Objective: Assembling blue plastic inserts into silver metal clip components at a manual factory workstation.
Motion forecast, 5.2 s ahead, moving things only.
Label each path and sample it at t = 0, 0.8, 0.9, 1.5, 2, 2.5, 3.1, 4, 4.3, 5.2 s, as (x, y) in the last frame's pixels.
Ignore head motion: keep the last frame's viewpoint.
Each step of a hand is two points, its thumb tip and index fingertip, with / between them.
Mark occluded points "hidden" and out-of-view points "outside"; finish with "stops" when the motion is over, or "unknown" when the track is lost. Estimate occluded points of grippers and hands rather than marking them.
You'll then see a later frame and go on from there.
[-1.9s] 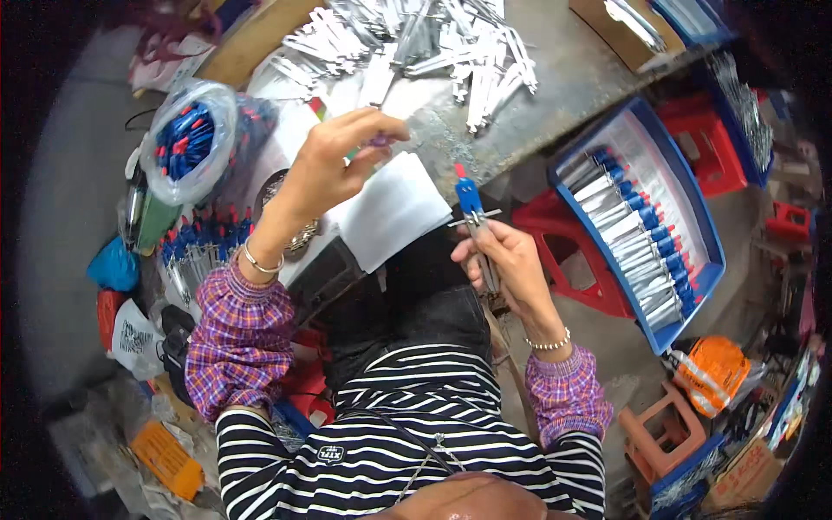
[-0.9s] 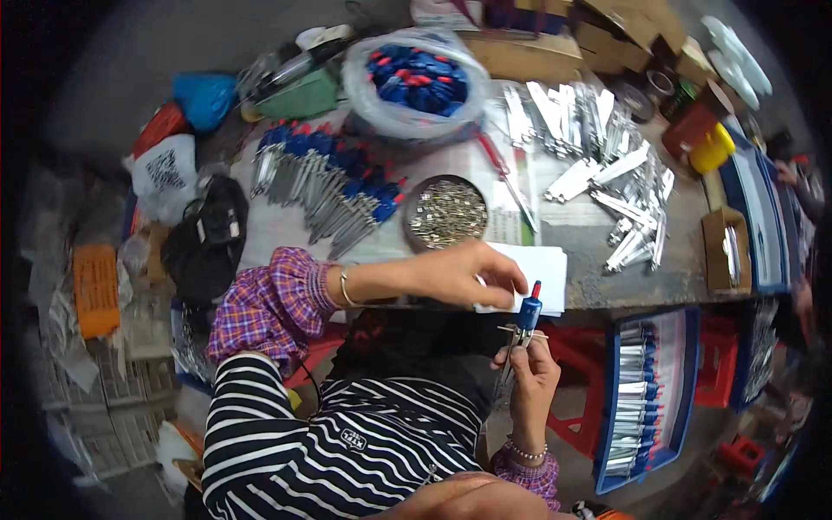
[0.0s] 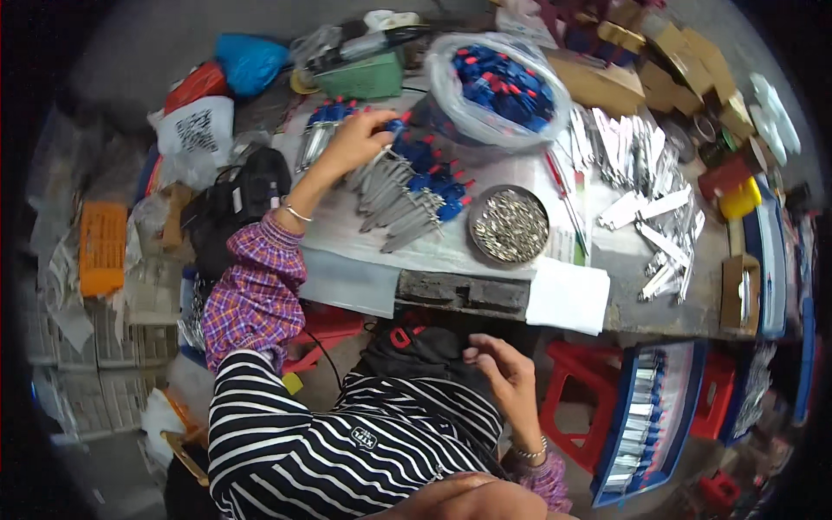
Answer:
silver metal compass legs with cross pin: hidden hidden hidden hidden hidden hidden hidden (680, 265) (679, 274) (612, 327)
left hand: (389, 140)/(396, 120) (427, 126)/(440, 106) (428, 105)/(446, 83) (418, 108)/(434, 97) (393, 118)/(415, 97) (390, 123)/(410, 96) (394, 123)/(412, 98) (442, 162)/(459, 152) (445, 170)/(461, 160) (504, 246)/(525, 238)
right hand: (481, 355)/(477, 338) (473, 437)/(430, 328) (539, 495)/(443, 319) (550, 166)/(539, 139) (527, 181)/(526, 148) (622, 230)/(632, 207) (694, 326)/(702, 318) (675, 269)/(686, 275) (675, 281)/(681, 284) (607, 351)/(607, 331)

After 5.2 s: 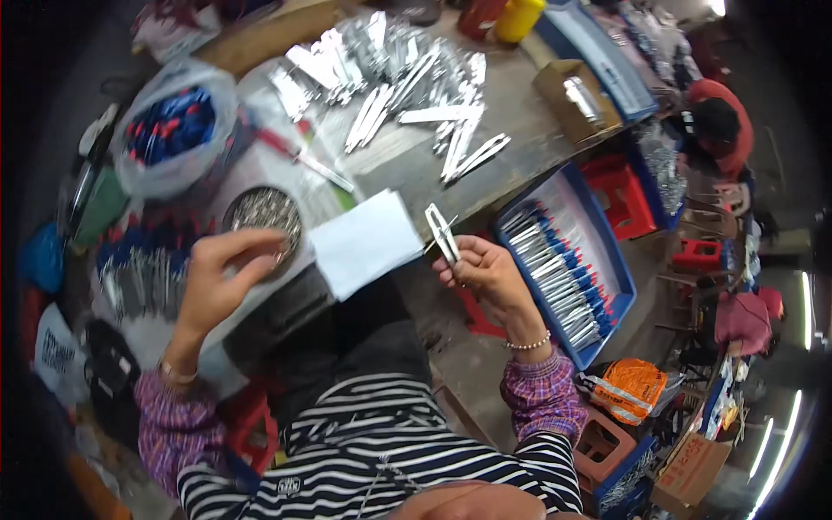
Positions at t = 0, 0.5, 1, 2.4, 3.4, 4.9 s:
silver metal compass legs with cross pin: (443, 238) (392, 369) (392, 359) (355, 334) (340, 316) (355, 311)
left hand: (264, 262)/(277, 238) (363, 345)/(374, 340) (366, 335)/(373, 334) (330, 317)/(337, 311) (317, 291)/(322, 290) (343, 296)/(344, 290)
right hand: (454, 264)/(444, 243) (395, 371)/(375, 371) (443, 459)/(418, 449) (297, 456)/(276, 456) (387, 353)/(379, 350) (352, 331)/(342, 316)

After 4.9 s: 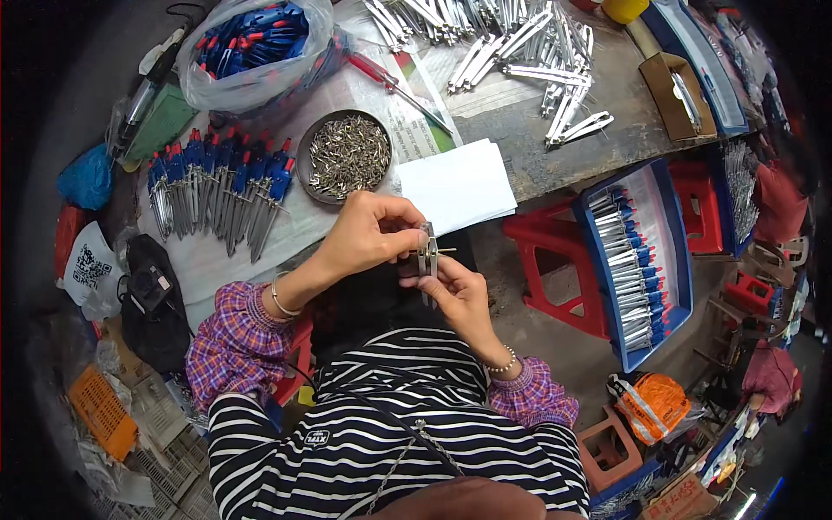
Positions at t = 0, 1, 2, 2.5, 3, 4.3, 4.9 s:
silver metal compass legs with cross pin: (429, 257) (432, 256) (435, 243) (438, 242) (441, 247) (447, 253) (445, 252)
left hand: (421, 239)/(422, 233) (429, 236)/(430, 226) (434, 252)/(430, 242) (432, 240)/(436, 228) (435, 245)/(435, 237) (442, 257)/(441, 250) (445, 252)/(446, 239)
right hand: (421, 278)/(412, 260) (427, 280)/(414, 262) (429, 274)/(419, 255) (433, 274)/(419, 261) (436, 272)/(421, 265) (446, 270)/(434, 257) (440, 274)/(430, 265)

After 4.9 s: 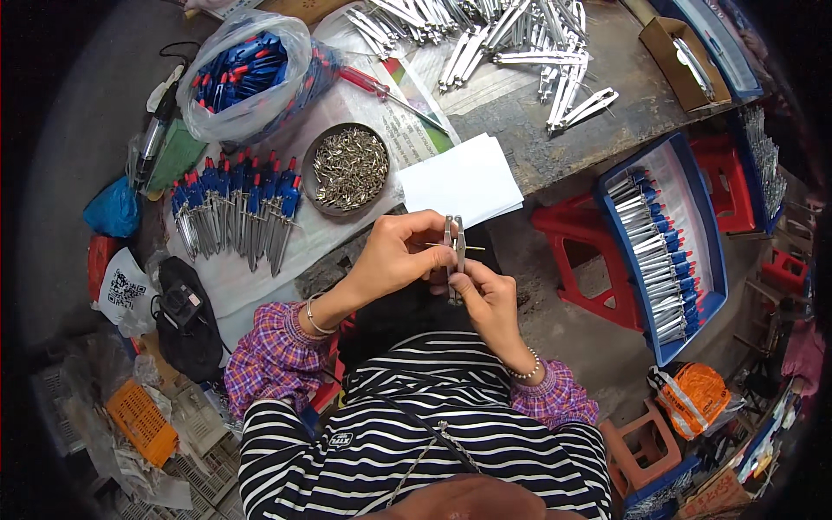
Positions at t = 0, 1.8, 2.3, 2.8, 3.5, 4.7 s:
silver metal compass legs with cross pin: (455, 253) (449, 262) (448, 261) (445, 261) (466, 313) (551, 190)
left hand: (452, 253)/(454, 240) (450, 256)/(444, 259) (448, 261)/(441, 258) (444, 258)/(444, 256) (444, 277)/(456, 271) (355, 92)/(373, 82)
right hand: (452, 275)/(443, 267) (443, 283)/(431, 278) (442, 283)/(430, 278) (441, 284)/(430, 277) (480, 315)/(454, 326) (558, 209)/(563, 207)

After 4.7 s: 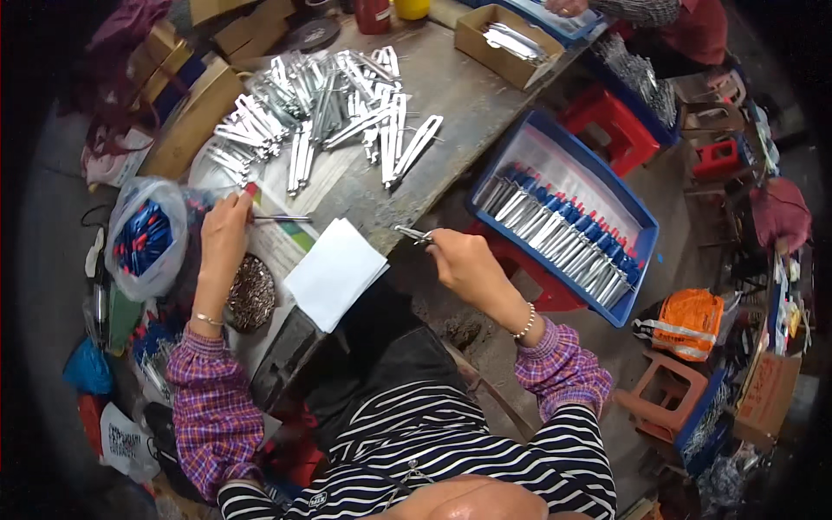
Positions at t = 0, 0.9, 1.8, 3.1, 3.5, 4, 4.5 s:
silver metal compass legs with cross pin: (419, 235) (409, 239) (402, 236) (410, 300) (414, 303) (403, 316) (397, 335)
red-handled screwdriver: (254, 217) (319, 194) (345, 193) (252, 233) stops
left hand: (237, 220)/(247, 206) (340, 220)/(342, 204) (374, 216)/(375, 198) (242, 235)/(254, 225) (251, 237)/(263, 217) (147, 244)/(139, 233) (138, 253)/(128, 231)
right hand: (432, 250)/(436, 245) (425, 253)/(428, 249) (416, 251)/(422, 250) (420, 309)/(424, 311) (422, 314)/(429, 323) (411, 324)/(420, 333) (402, 342)/(407, 351)

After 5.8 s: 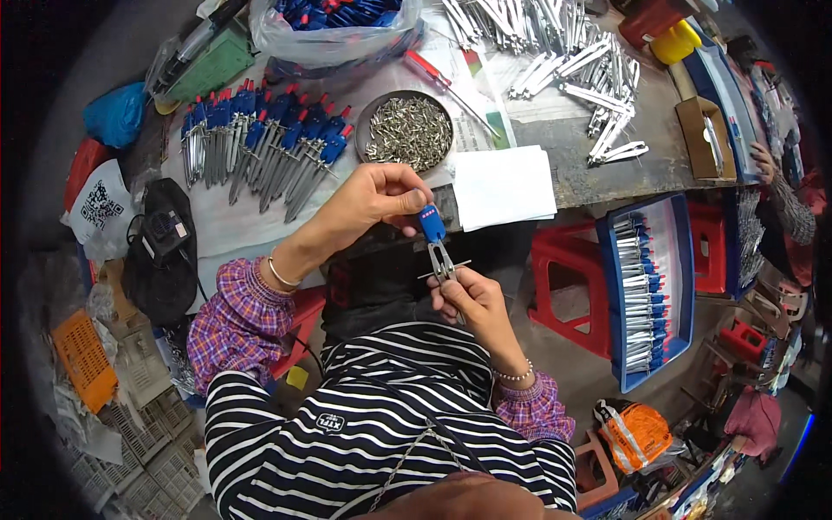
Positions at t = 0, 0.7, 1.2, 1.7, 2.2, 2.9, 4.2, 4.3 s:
silver metal compass legs with cross pin: (443, 269) (450, 274) (460, 276) (446, 283) stops
blue plastic insert with red tip: (432, 222) (439, 243) (450, 244) (429, 258) (432, 271) (433, 264) stops
left hand: (426, 194)/(430, 201) (448, 213)/(436, 215) (445, 254)/(461, 237) (420, 272)/(438, 251) (421, 284)/(438, 263) (425, 276)/(440, 256) stops
right hand: (444, 284)/(430, 284) (449, 285)/(435, 285) (460, 282)/(448, 288) (446, 287)/(434, 296) stops

